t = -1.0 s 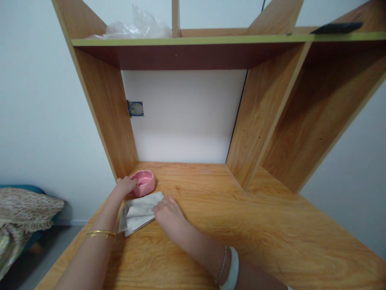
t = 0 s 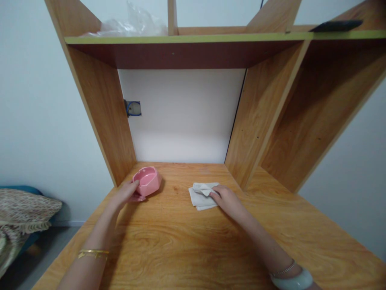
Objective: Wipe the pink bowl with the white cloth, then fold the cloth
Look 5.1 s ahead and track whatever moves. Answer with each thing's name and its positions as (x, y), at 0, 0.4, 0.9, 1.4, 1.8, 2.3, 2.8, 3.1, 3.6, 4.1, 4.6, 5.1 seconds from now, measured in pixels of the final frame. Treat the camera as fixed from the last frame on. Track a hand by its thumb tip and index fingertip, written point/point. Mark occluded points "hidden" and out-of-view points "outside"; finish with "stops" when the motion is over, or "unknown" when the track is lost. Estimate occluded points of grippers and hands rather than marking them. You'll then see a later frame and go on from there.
pink bowl: (147, 181) (181, 190) (190, 207) (195, 206) (196, 207) (195, 192) (192, 195) (193, 206) (193, 196) (193, 194) (192, 202) (191, 196)
white cloth: (203, 195) (212, 189) (194, 190) (202, 198) (208, 207) (208, 199) (207, 204) (208, 209) (206, 206) (206, 207) (207, 212) (205, 210)
left hand: (143, 182)/(144, 182) (174, 186)/(176, 189) (182, 191)/(186, 196) (189, 194)/(193, 189) (198, 196)/(200, 191) (206, 208)/(191, 185) (197, 208)/(183, 184) (196, 213)/(186, 185) (195, 204)/(176, 181) (197, 208)/(181, 183) (191, 209)/(186, 187) (191, 201)/(178, 181)
right hand: (211, 192)/(209, 196) (219, 180)/(215, 180) (201, 193)/(196, 195) (201, 198)/(205, 184) (205, 201)/(203, 185) (208, 194)/(212, 179) (204, 195)/(211, 178) (203, 197)/(208, 177) (208, 195)/(211, 178) (202, 197)/(208, 181) (202, 201)/(206, 179) (205, 197)/(208, 179)

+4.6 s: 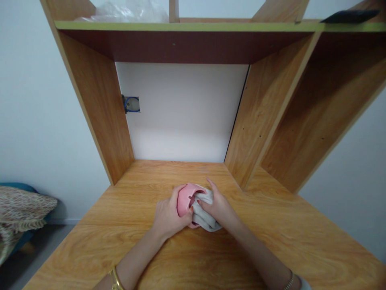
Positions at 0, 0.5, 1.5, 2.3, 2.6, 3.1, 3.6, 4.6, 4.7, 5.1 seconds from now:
pink bowl: (191, 202) (190, 196) (188, 200) (195, 188) (193, 190) (192, 198) (191, 204) (192, 191) (191, 192) (188, 203)
left hand: (190, 209)/(185, 187) (190, 201)/(177, 180) (189, 204)/(180, 183) (194, 203)/(175, 179) (196, 204)/(179, 181) (191, 205)/(182, 184) (187, 206)/(185, 187) (194, 202)/(180, 184) (194, 202)/(181, 184) (186, 202)/(180, 186)
right hand: (201, 201)/(206, 178) (204, 197)/(208, 178) (199, 202)/(205, 180) (206, 194)/(208, 179) (201, 197)/(202, 183) (201, 203)/(204, 183) (203, 207)/(203, 183) (199, 198)/(204, 184) (199, 198)/(203, 185) (199, 202)/(204, 181)

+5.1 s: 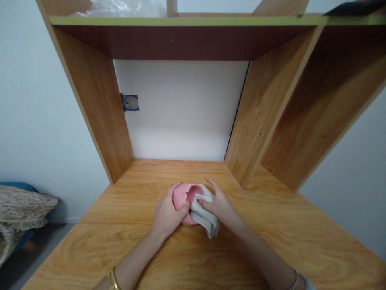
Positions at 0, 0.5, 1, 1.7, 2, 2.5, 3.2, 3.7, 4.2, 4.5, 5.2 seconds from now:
pink bowl: (188, 201) (189, 209) (189, 210) (194, 187) (193, 189) (190, 201) (194, 189) (191, 191) (189, 201) (188, 207) (197, 186)
left hand: (186, 200)/(180, 184) (188, 203)/(187, 188) (190, 201)/(187, 185) (195, 203)/(184, 184) (194, 202)/(183, 186) (190, 201)/(186, 188) (190, 198)/(178, 180) (192, 199)/(184, 189) (185, 201)/(182, 188) (186, 204)/(185, 191) (191, 200)/(183, 183)
right hand: (199, 200)/(204, 179) (201, 203)/(202, 178) (202, 204)/(198, 183) (203, 192)/(207, 178) (199, 196)/(207, 178) (202, 199)/(210, 175) (207, 193)/(211, 176) (199, 197)/(207, 179) (199, 202)/(205, 177) (200, 207)/(198, 181) (208, 192)/(213, 174)

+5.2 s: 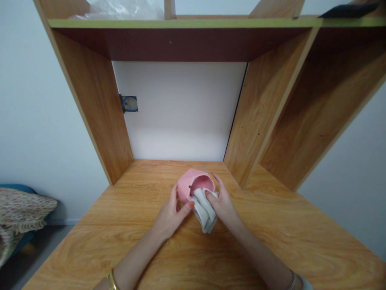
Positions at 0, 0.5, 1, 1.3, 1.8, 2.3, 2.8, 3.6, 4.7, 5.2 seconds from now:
pink bowl: (195, 186) (191, 191) (188, 194) (188, 203) (189, 202) (194, 188) (190, 192) (187, 196) (189, 206) (190, 198)
white cloth: (204, 209) (203, 213) (203, 215) (203, 218) (203, 217) (204, 210) (203, 214) (203, 216) (205, 218) (204, 214)
left hand: (190, 200)/(182, 183) (189, 197)/(183, 190) (187, 197)/(182, 188) (185, 199)/(183, 191) (186, 195)/(186, 189) (193, 202)/(187, 188) (191, 196)/(184, 190) (188, 198)/(180, 188) (190, 203)/(188, 195) (189, 196)/(185, 186)
right hand: (207, 192)/(211, 174) (199, 194)/(209, 175) (198, 198)/(207, 176) (199, 203)/(203, 178) (202, 200)/(201, 179) (205, 191)/(209, 176) (199, 195)/(204, 179) (197, 198)/(202, 182) (200, 206)/(202, 181) (206, 197)/(204, 180)

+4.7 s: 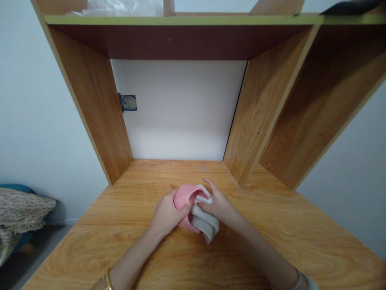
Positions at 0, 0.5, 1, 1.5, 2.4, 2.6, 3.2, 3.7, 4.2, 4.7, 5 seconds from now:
pink bowl: (189, 205) (190, 198) (192, 189) (188, 204) (194, 188) (191, 191) (189, 201) (172, 186) (183, 183) (208, 180) (228, 178)
white cloth: (205, 217) (204, 213) (203, 214) (205, 216) (203, 213) (203, 214) (203, 214) (200, 208) (196, 217) stops
left hand: (190, 202)/(187, 195) (189, 195)/(185, 185) (193, 199)/(184, 186) (186, 201)/(182, 190) (192, 200)/(180, 184) (190, 200)/(179, 185) (185, 198)/(180, 186) (163, 182)/(165, 192) (174, 183)/(170, 184) (187, 194)/(185, 185) (184, 200)/(189, 195)
right hand: (200, 205)/(202, 180) (205, 196)/(204, 179) (199, 197)/(202, 182) (200, 201)/(203, 179) (202, 194)/(202, 182) (199, 196)/(203, 180) (201, 193)/(211, 173) (205, 186)/(208, 179) (204, 185)/(200, 180) (221, 183)/(214, 176) (239, 179)/(235, 171)

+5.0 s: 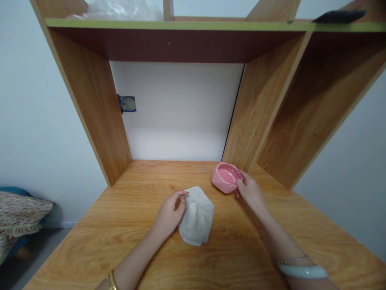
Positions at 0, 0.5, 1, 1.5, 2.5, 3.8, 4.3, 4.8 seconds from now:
white cloth: (196, 216) (196, 216) (196, 216) (193, 217) (192, 205) (195, 208) (196, 207) (197, 205)
left hand: (184, 200)/(189, 195) (182, 202)/(187, 197) (176, 204)/(188, 197) (182, 204)/(190, 203) (168, 203)/(173, 203) (158, 191)/(154, 196) (158, 190)/(155, 195) (157, 195)/(155, 198)
right hand: (237, 180)/(234, 171) (239, 181)/(236, 176) (221, 180)/(219, 177) (196, 219)/(194, 210) (207, 191)/(204, 189) (224, 210)/(225, 202) (228, 201)/(224, 198) (231, 199)/(232, 198)

